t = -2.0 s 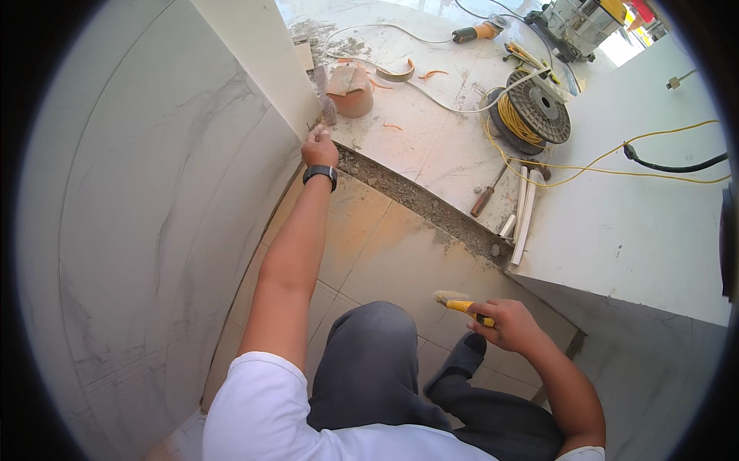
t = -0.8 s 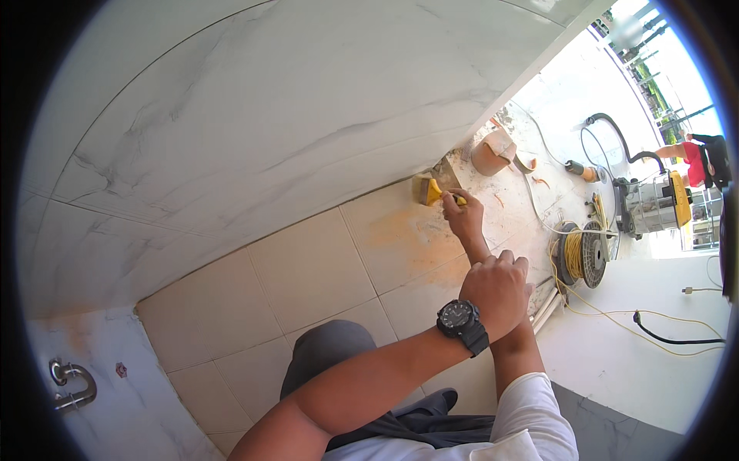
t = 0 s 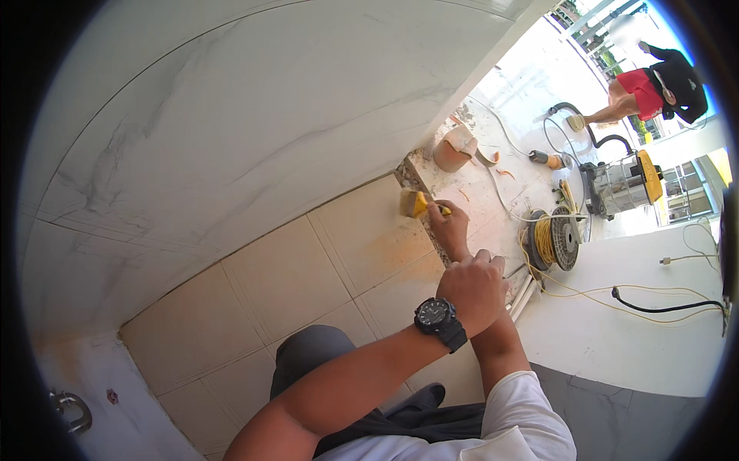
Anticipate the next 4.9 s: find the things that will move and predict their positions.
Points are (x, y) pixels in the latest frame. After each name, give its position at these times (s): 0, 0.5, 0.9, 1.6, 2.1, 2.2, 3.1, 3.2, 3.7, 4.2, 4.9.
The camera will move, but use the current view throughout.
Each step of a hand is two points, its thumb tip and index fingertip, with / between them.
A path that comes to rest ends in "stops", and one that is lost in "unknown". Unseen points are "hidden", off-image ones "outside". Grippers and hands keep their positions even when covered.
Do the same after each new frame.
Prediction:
yellow paintbrush: (421, 205) (440, 204) (397, 239) (446, 234) (450, 247) (448, 252) (475, 261) (461, 277) (455, 304) (474, 313) (486, 338)
left hand: (505, 283)/(495, 269) (496, 287)/(487, 266) (502, 301)/(492, 289) (505, 304)/(498, 297) (507, 310)/(502, 305) (508, 311)/(503, 305) (472, 220)/(458, 221) (472, 218)/(458, 218) (485, 230)/(472, 231) (498, 246)/(486, 244) (499, 249)/(487, 247)
right hand: (425, 207)/(425, 208) (433, 204)/(437, 207) (413, 233)/(414, 236) (453, 233)/(453, 234) (459, 247)/(460, 248) (459, 253)/(460, 254) (471, 268)/(473, 263) (463, 283)/(465, 276) (468, 304)/(467, 302) (474, 322)/(476, 318) (488, 346)/(492, 339)

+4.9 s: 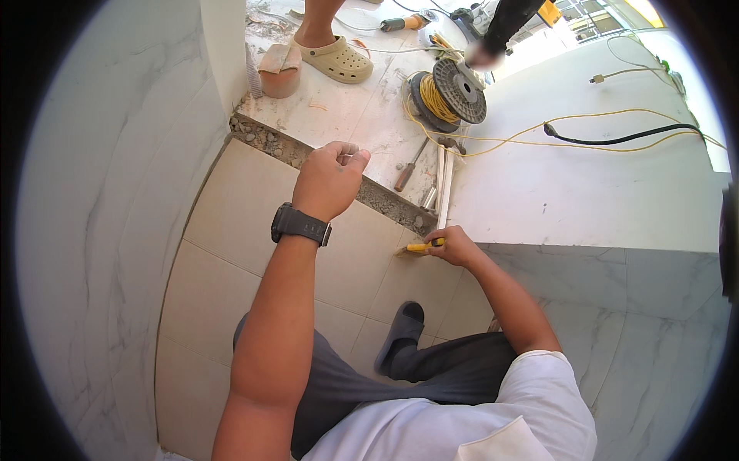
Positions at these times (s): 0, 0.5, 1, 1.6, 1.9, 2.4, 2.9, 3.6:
yellow paintbrush: (417, 248) (419, 227) (408, 211) (275, 275) (220, 343) (184, 337) (184, 337) hidden
left hand: (365, 153)/(354, 155) (365, 154)/(353, 157) (362, 162)/(346, 150) (375, 162)/(353, 136) (394, 181)/(373, 162) (360, 188)/(344, 172) (379, 288)/(388, 278) unknown
right hand: (433, 244)/(433, 234) (425, 238)/(428, 230) (417, 211)/(421, 207) (330, 241)/(331, 248) (233, 315)/(237, 315) (314, 245)/(312, 249) (451, 292)/(367, 280) (596, 355)/(587, 354)

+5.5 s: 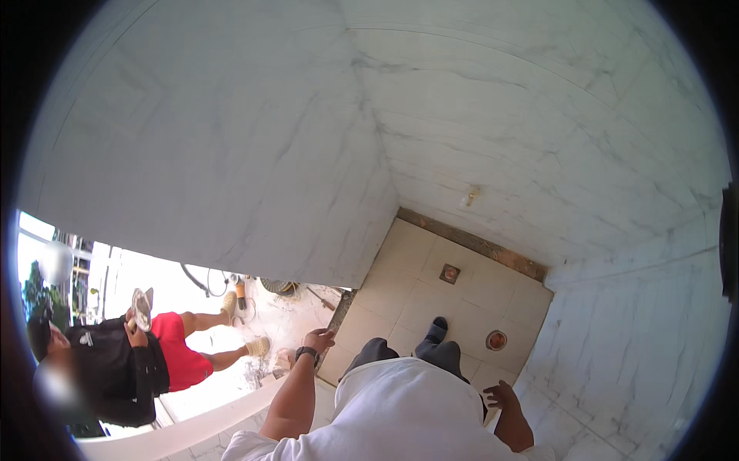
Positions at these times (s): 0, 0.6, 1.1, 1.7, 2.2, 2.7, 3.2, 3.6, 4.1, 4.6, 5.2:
left hand: (333, 332)/(327, 330) (320, 394)/(316, 397) (301, 350)/(302, 347) (297, 342)/(298, 342) (332, 336)/(331, 340) (390, 287)/(386, 288) (511, 249)/(511, 244) (534, 291)/(538, 288) (519, 254)/(520, 253) (550, 277)/(549, 280) (529, 346)/(528, 341)
right hand: (487, 388)/(498, 382) (437, 312)/(442, 305) (450, 381)/(451, 386) (429, 422)/(429, 423) (464, 390)/(468, 383) (438, 425)/(431, 430) (483, 390)/(476, 392) (418, 382)/(413, 380) (372, 311)/(369, 310) (411, 335)/(405, 329) (330, 300)/(332, 289)

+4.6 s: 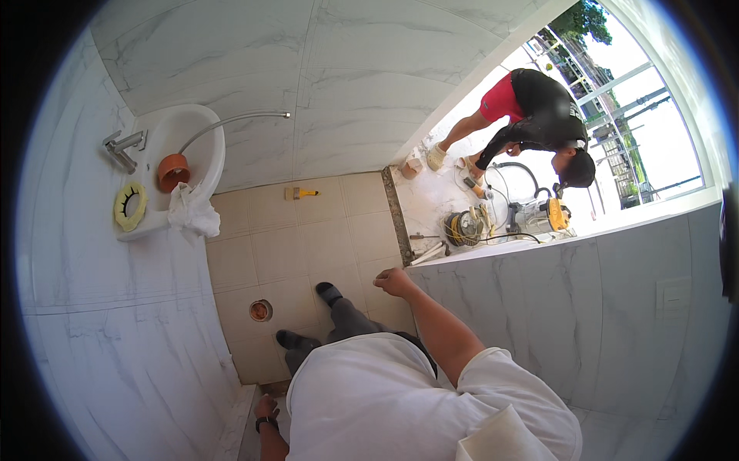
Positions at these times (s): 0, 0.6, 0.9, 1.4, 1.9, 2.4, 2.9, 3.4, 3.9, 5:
left hand: (275, 406)/(272, 401) (238, 337)/(241, 340) (254, 326)/(252, 322) (257, 323)/(257, 327) (257, 298)/(257, 297) (258, 323)/(254, 321) (256, 274)/(257, 278) (267, 280)/(261, 279) (292, 197)/(290, 200) (288, 240)/(284, 245)
right hand: (374, 283)/(378, 282) (450, 260)/(449, 266) (530, 200)/(553, 213) (451, 210)/(452, 216) (413, 253)/(414, 258) (419, 254)/(426, 250) (434, 245)/(430, 247) (448, 201)/(448, 204) (430, 254)/(427, 258) (440, 238)/(438, 230)

